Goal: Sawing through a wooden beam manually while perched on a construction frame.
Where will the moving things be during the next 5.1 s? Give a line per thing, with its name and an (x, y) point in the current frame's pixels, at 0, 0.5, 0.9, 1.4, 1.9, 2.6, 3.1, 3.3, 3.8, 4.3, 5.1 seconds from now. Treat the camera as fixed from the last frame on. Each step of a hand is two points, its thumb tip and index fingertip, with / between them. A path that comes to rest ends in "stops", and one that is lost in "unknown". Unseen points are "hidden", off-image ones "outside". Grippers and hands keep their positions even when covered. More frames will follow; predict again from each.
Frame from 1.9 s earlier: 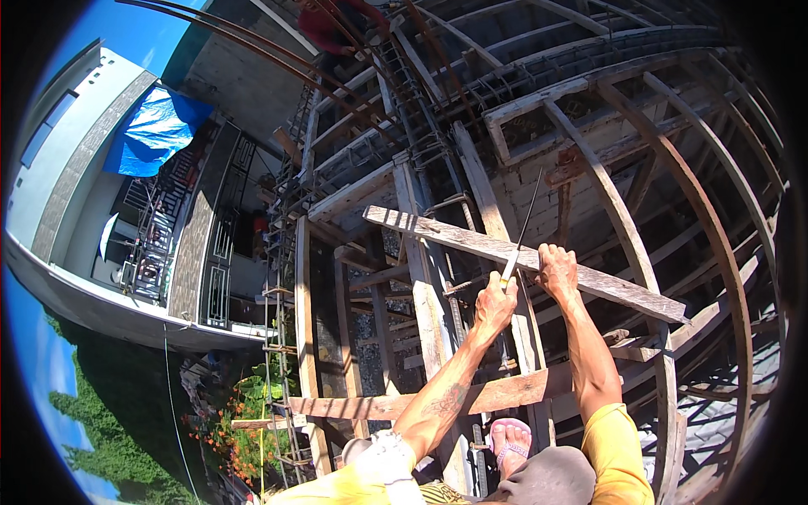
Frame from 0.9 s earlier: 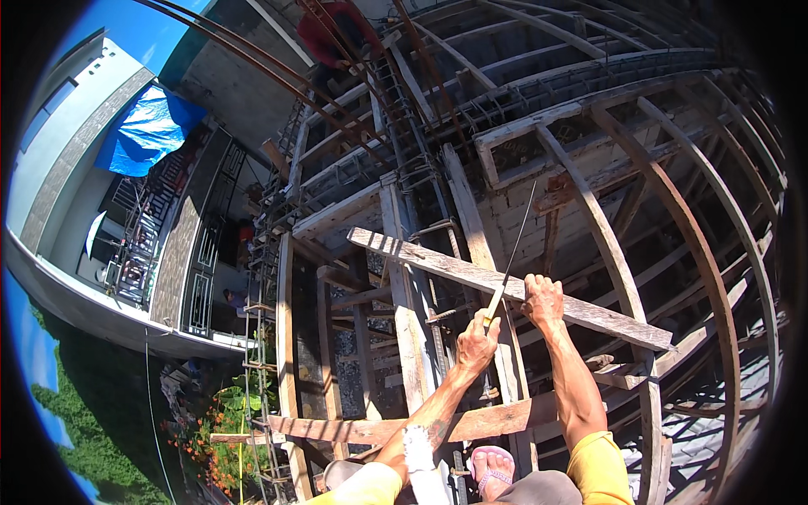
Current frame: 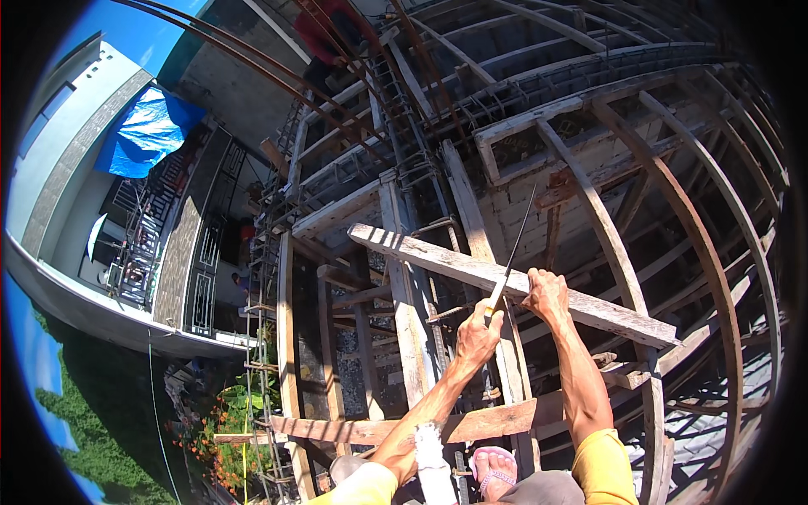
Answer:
hand saw with yellow handle: (510, 263) (510, 271) (449, 278) (375, 344) (394, 337) (402, 354) (426, 339) (412, 344) (401, 343) (423, 346) (431, 352)
weathered wooden beam with saw cut: (511, 283) (510, 287) (515, 288) (575, 291) (672, 216) (674, 247) (746, 210) (663, 289) (697, 266) (690, 211) (613, 274)
left hand: (502, 312)/(493, 299) (496, 324)/(489, 310) (438, 357)/(429, 347) (381, 416)/(381, 414) (396, 410)/(396, 405) (395, 423)/(395, 422) (406, 413)/(407, 412) (393, 419)/(394, 419) (389, 418)/(388, 415) (394, 426)/(393, 424) (410, 431)/(407, 427)
right hand: (524, 297)/(535, 281) (543, 317)/(546, 292) (542, 316)/(544, 298) (607, 357)/(610, 327) (687, 285)/(694, 252) (685, 304)/(691, 275) (729, 238)/(733, 225) (664, 311)/(671, 315) (697, 312)/(697, 300) (676, 251)/(681, 247) (627, 322)/(633, 281)

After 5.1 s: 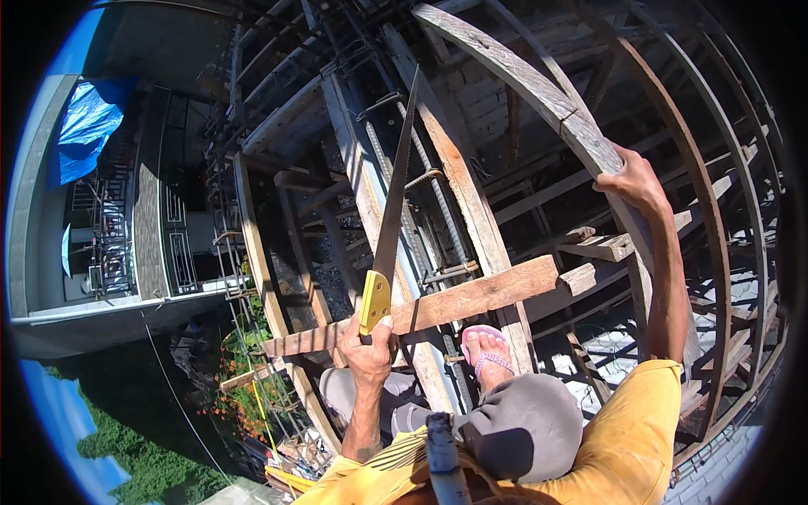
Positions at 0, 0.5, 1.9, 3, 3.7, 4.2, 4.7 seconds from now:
hand saw with yellow handle: (390, 227) (382, 238) (336, 280) (326, 276) (315, 225) (329, 204) (325, 211)
weathered wooden beam with saw cut: (578, 133) (490, 144) (364, 180) (367, 187) (368, 196) (366, 202) (365, 204)
left hand: (385, 319)/(382, 316) (386, 325)/(385, 326) (352, 340)/(358, 336) (334, 325)/(331, 316) (320, 259)/(322, 258) (347, 223)/(346, 229) (347, 229)/(344, 231)
right hand: (601, 182)/(602, 143) (520, 171)/(499, 121) (387, 186)/(342, 159) (369, 154)/(394, 134) (371, 162)/(398, 153) (375, 159)/(385, 140) (371, 165)/(379, 142)

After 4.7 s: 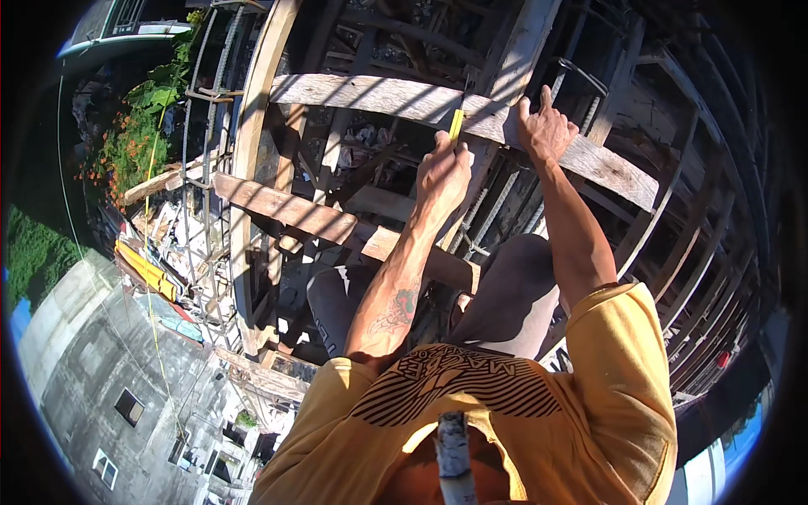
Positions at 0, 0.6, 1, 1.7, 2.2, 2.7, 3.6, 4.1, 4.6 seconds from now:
hand saw with yellow handle: (461, 107) (449, 187) (466, 102) (460, 144) (472, 103) (451, 107) (444, 212) (457, 172) (461, 133)
left hand: (470, 155)/(465, 153) (432, 259)/(415, 253) (474, 152)/(460, 151) (459, 192)/(446, 196) (469, 149)/(466, 141) (457, 155)/(448, 156) (422, 276)/(411, 280) (444, 230)/(433, 235) (459, 178)/(447, 179)
right hand: (528, 104)/(550, 91) (533, 109)/(541, 120) (533, 108)/(539, 114) (531, 108)/(539, 112) (533, 108)/(540, 116) (525, 108)/(535, 117) (537, 110)/(545, 117) (535, 109)/(541, 115) (529, 107)/(537, 111)

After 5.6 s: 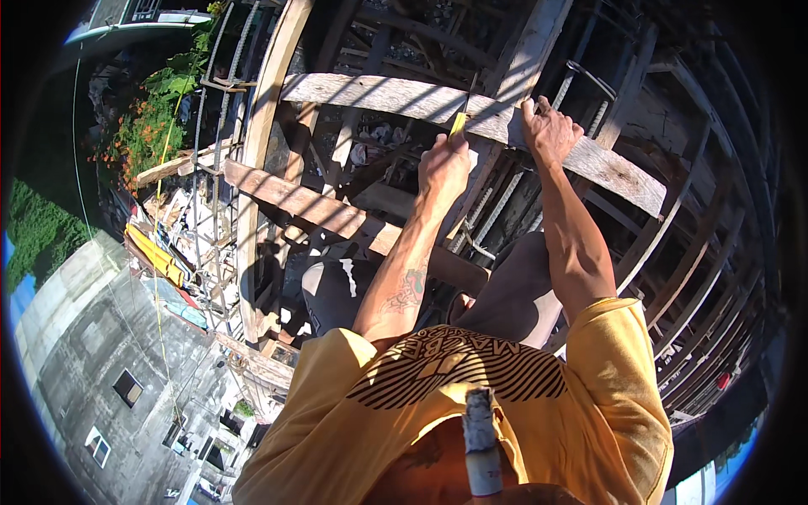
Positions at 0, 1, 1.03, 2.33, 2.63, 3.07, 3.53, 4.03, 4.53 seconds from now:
hand saw with yellow handle: (466, 106) (470, 162) (472, 141) (471, 101) (456, 198) (460, 174) (448, 200) (452, 184) (449, 188)
weathered wooden beam with saw cut: (484, 116) (500, 117) (494, 116) (492, 118) (505, 120) (496, 128) (498, 120) stops
left hand: (468, 147)/(458, 155) (452, 210)/(440, 215) (460, 184)/(449, 190) (477, 143)/(470, 144) (434, 262)/(427, 266) (447, 228)/(431, 224) (425, 257)/(414, 236) (416, 268)/(412, 242) (419, 274)/(417, 248)

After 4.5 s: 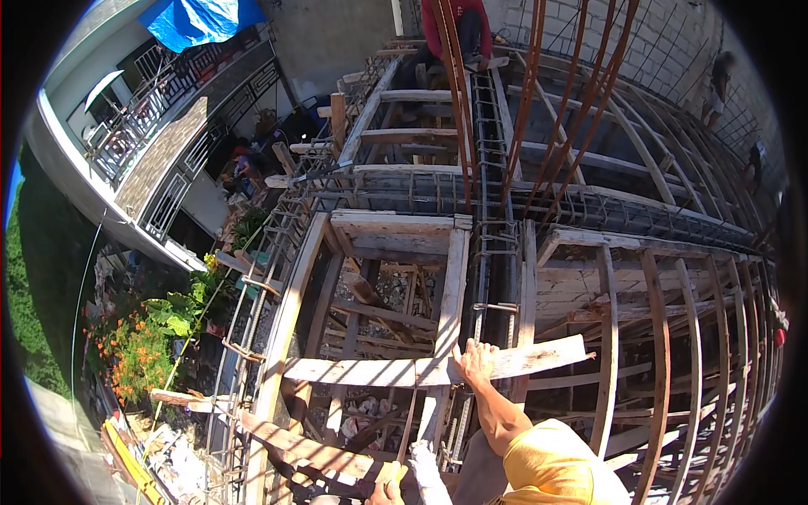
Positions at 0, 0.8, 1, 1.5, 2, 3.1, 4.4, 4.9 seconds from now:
hand saw with yellow handle: (408, 427) (407, 429) (406, 428) (405, 429) (409, 433) (413, 417) (404, 369) (408, 380)
left hand: (403, 490)/(396, 473) (403, 487)/(391, 471) (403, 488)/(391, 472) (398, 477)/(383, 460) (397, 464)/(380, 449) (409, 465)/(398, 464) (417, 389)/(410, 391) (414, 407)/(406, 409)
right hand: (456, 348)/(471, 347) (456, 347)/(471, 349) (457, 346)/(471, 346) (455, 346)/(469, 347) (457, 351)/(470, 351) (469, 341)/(480, 326) (453, 342)/(462, 323) (455, 346)/(464, 329)

